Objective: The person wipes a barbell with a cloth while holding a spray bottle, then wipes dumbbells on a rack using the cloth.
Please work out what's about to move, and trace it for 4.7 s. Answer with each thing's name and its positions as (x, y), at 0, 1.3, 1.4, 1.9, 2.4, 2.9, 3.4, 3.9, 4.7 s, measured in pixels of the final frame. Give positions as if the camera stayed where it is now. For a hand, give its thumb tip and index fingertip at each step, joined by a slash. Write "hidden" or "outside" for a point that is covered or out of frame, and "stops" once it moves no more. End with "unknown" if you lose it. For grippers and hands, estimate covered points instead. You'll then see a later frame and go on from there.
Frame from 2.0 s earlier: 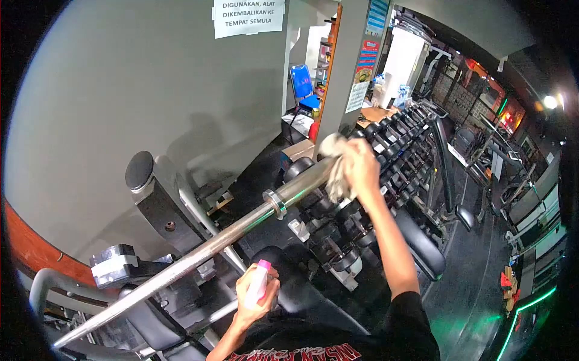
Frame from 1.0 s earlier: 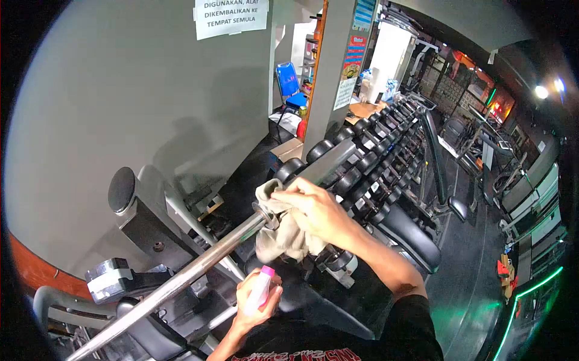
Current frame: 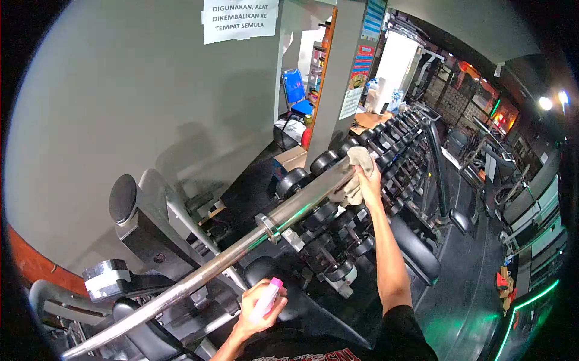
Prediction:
beige cleaning cloth: (356, 175) (346, 171) (341, 174) (353, 167) (320, 197) (297, 232) (288, 235) (292, 226) (328, 183)
pink and white spray bottle: (267, 299) (257, 305) (258, 305) (262, 307) (261, 306) (264, 306) (255, 314) (245, 322) (230, 339)
left hand: (285, 299)/(282, 292) (276, 307)/(274, 303) (276, 307)/(275, 302) (281, 308)/(279, 304) (280, 306)/(278, 301) (282, 308)/(278, 305) (272, 315)/(268, 310) (263, 324)/(261, 318) (250, 340)/(245, 334)
right hand: (356, 164)/(359, 156) (353, 174)/(350, 158) (351, 177)/(349, 160) (364, 166)/(364, 155) (332, 186)/(327, 178) (316, 222)/(306, 205) (301, 229)/(291, 209) (305, 223)/(296, 205) (342, 194)/(339, 177)

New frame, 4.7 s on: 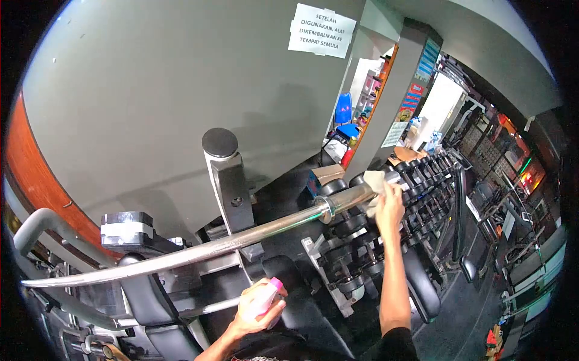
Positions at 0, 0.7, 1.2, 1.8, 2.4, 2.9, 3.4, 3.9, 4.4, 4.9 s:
beige cleaning cloth: (375, 188) (326, 265) (336, 346) outside outside outside hidden hidden hidden hidden
pink and white spray bottle: (266, 298) (270, 331) outside outside outside outside outside hidden hidden outside
left hand: (284, 302)/(284, 294) (276, 327)/(277, 314) outside/(254, 360) outside outside outside outside unknown
right hand: (383, 198)/(384, 184) (338, 264)/(340, 250) (349, 340)/(348, 333) outside/(363, 360) outside outside unknown

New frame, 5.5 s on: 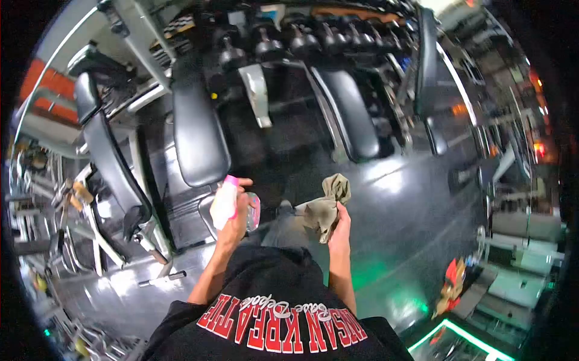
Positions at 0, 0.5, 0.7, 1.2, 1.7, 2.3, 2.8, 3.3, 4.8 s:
beige cleaning cloth: (325, 207) (328, 111) (303, 91) (276, 56) (254, 19) outside outside outside outside
pink and white spray bottle: (232, 204) (227, 162) (220, 146) (182, 64) (172, 29) (183, 1) outside outside outside
left hand: (242, 194)/(244, 191) (237, 151)/(236, 145) (226, 137)/(223, 130) (188, 54)/(189, 51) (178, 22)/(173, 23) outside outside outside outside
right hand: (339, 203)/(330, 197) (338, 103)/(333, 98) (313, 83)/(307, 78) (282, 49)/(280, 46) (259, 11)/(259, 12) outside outside outside outside

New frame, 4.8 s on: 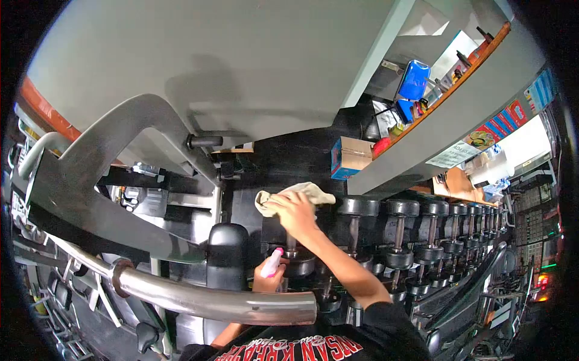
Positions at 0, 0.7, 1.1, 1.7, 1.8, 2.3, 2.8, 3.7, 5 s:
beige cleaning cloth: (294, 195) (299, 191) (290, 190) (318, 211) (318, 209) (313, 190) (311, 183) (269, 187) (307, 199)
pink and white spray bottle: (272, 265) (252, 243) (241, 235) (239, 241) (240, 242) (238, 242) (233, 238) (223, 258) (230, 299)
left hand: (284, 265)/(284, 258) (264, 236)/(264, 229) (251, 228)/(251, 221) (248, 232)/(248, 227) (250, 236)/(250, 229) (248, 234)/(248, 229) (243, 232)/(246, 225) (232, 250)/(233, 245) (239, 286)/(227, 275)
right hand: (279, 212)/(270, 204) (289, 199)/(281, 192) (260, 207)/(261, 205) (320, 211)/(322, 203) (321, 208)/(324, 199) (318, 185)/(314, 178) (311, 181)/(301, 176) (281, 186)/(269, 186) (315, 215)/(311, 202)

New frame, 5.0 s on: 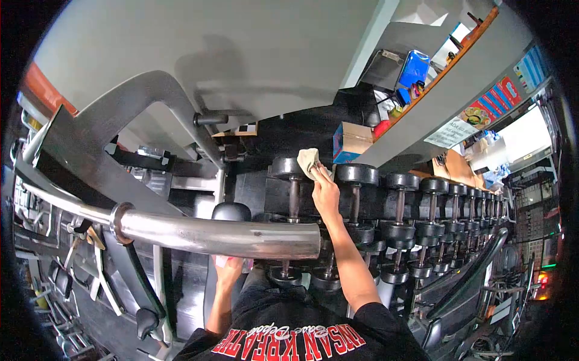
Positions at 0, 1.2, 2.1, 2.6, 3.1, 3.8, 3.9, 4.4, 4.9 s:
beige cleaning cloth: (309, 163) (319, 166) (296, 171) (308, 167) (308, 197) (254, 191) (260, 190) (298, 193) (306, 187)
pink and white spray bottle: (232, 262) (238, 225) (237, 202) (237, 213) (224, 220) (219, 218) (218, 221) (227, 224) (233, 229)
left hand: (241, 248)/(229, 237) (248, 241)/(246, 228) (252, 200)/(254, 196) (252, 214)/(255, 209) (240, 217)/(241, 214) (234, 218)/(235, 211) (233, 221)/(234, 215) (232, 227)/(238, 221) (241, 251)/(239, 235)
right hand: (317, 179)/(313, 166) (319, 182)/(321, 169) (267, 177)/(265, 171) (321, 174)/(321, 160) (309, 188)/(309, 191) (268, 189)/(257, 183) (274, 186)/(266, 179) (309, 186)/(302, 179) (308, 183)/(312, 178)

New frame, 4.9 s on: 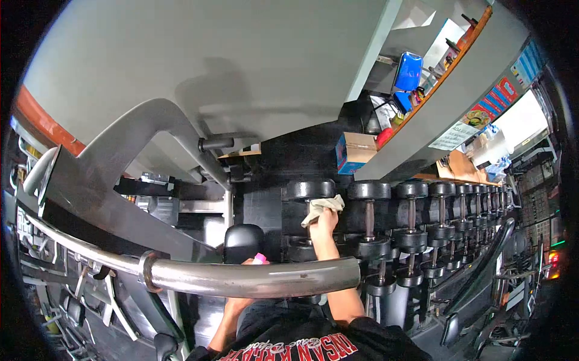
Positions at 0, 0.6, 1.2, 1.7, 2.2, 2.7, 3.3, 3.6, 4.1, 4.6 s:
beige cleaning cloth: (322, 208) (315, 220) (326, 185) (299, 191) (309, 182) (323, 210) (314, 215) (309, 234) (314, 234) (325, 234)
pink and white spray bottle: (259, 260) (261, 262) (267, 256) (270, 248) (268, 245) (279, 239) (271, 236) (268, 240) (265, 239) (260, 240)
left hand: (270, 281)/(266, 266) (276, 279)/(273, 269) (282, 256)/(283, 250) (284, 245)/(287, 240) (285, 242)/(286, 239) (294, 239)/(296, 233) (286, 236)/(288, 231) (284, 239)/(285, 233) (279, 238)/(279, 230) (274, 239)/(276, 233)
right hand: (324, 204)/(327, 199) (323, 216)/(316, 208) (327, 203)/(327, 189) (279, 206)/(279, 199) (309, 198)/(299, 190) (325, 216)/(323, 214) (314, 230)/(304, 220) (322, 243)/(310, 237) (289, 244)/(289, 242) (335, 236)/(326, 235)

